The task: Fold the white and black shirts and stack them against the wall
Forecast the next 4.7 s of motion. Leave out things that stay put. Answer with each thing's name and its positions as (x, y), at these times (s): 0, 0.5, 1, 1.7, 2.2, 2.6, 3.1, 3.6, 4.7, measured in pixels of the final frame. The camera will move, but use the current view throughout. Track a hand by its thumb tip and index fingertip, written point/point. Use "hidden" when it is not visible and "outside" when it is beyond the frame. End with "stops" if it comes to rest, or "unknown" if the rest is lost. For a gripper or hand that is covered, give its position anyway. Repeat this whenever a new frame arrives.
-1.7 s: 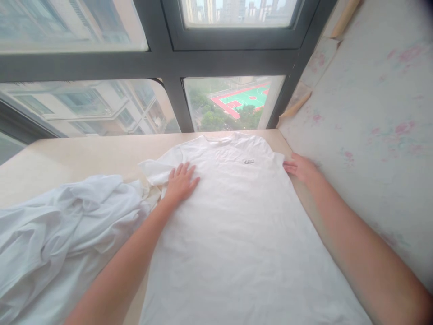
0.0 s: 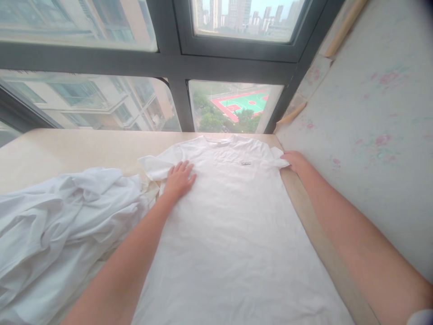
white T-shirt with small chest logo: hidden (229, 224) (228, 224) (227, 223) (227, 221) (229, 221) (230, 223) (234, 223) (231, 214)

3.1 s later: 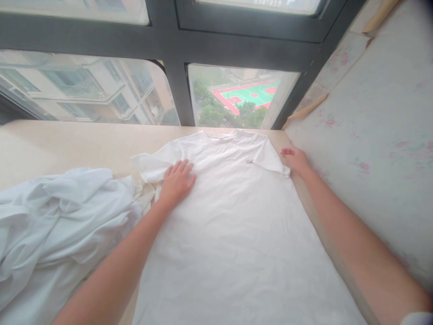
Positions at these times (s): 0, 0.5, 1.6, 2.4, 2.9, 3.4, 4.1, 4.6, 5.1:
left hand: (194, 175)/(193, 165) (227, 160)/(225, 152) (258, 153)/(257, 150) (264, 157)/(264, 154) (283, 173)/(286, 169) (267, 163)/(271, 163) (259, 159)/(262, 158) (272, 171)/(274, 166) (277, 169)/(274, 165)
right hand: (285, 156)/(280, 151) (288, 171)/(285, 165) (287, 173)/(284, 170) (284, 172)/(283, 167) (290, 169)/(286, 169) stops

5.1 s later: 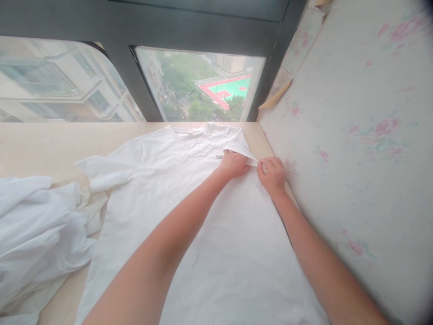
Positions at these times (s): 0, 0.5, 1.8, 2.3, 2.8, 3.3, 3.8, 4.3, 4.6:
left hand: (247, 165)/(246, 161) (250, 171)/(242, 162) (244, 162)/(243, 157) (250, 161)/(247, 155) (247, 161)/(245, 156) (227, 164)/(228, 155) (229, 169)/(229, 159) (228, 169)/(227, 158) (222, 167)/(225, 157)
right hand: (261, 164)/(258, 164) (257, 167)/(255, 166) (264, 167)/(259, 163) (257, 164)/(256, 159) (258, 163)/(256, 159) (266, 164)/(263, 162) (243, 146)/(243, 139) (256, 146)/(257, 143) (262, 147)/(260, 142)

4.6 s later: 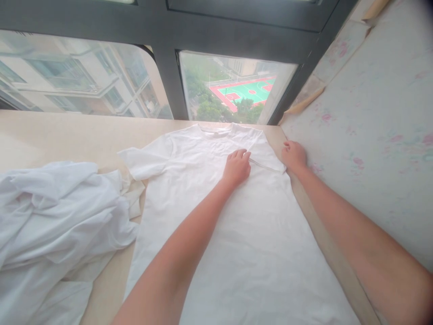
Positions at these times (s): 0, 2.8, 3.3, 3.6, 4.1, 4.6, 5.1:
white T-shirt with small chest logo: (230, 221) (207, 237) (204, 247) (201, 255) (209, 253) (210, 246) (205, 241)
left hand: (248, 165)/(251, 157) outside outside outside outside outside outside/(242, 320)
right hand: (285, 149)/(283, 144) (252, 161)/(252, 158) (266, 189)/(262, 186) outside/(270, 280) outside outside (245, 222)/(243, 207)

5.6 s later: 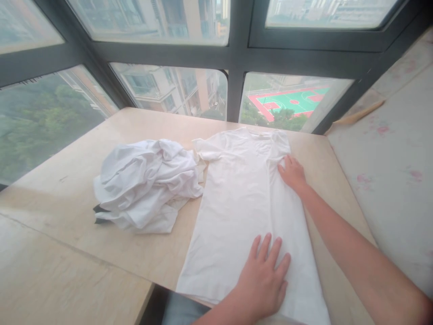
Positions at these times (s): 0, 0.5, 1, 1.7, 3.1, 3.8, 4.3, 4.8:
white T-shirt with small chest logo: (249, 208) (249, 208) (249, 204) (253, 209) (248, 198) (251, 201) (249, 202) (268, 213)
left hand: (289, 285)/(291, 255) (235, 246)/(242, 237) (203, 224)/(209, 221) (204, 216)/(209, 213) (214, 166)/(218, 166) (203, 217)/(206, 207) unknown
right hand: (279, 165)/(283, 158) (232, 145)/(231, 141) (192, 146)/(194, 145) (248, 158)/(247, 158) (224, 132)/(225, 129) (221, 133)/(223, 130) (224, 133)/(222, 129) (259, 139)/(259, 137)

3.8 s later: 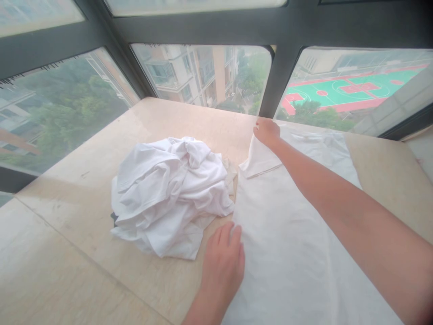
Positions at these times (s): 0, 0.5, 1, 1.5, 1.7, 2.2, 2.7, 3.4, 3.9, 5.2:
white T-shirt with small chest logo: (298, 226) (295, 227) (315, 240) (311, 240) (307, 235) (306, 229) (307, 229) (305, 223) (306, 222) (303, 240)
right hand: (255, 129)/(256, 126) (259, 129)/(256, 124) (305, 140)/(304, 137) (333, 166)/(326, 151) (374, 258)/(357, 241) outside outside outside outside outside

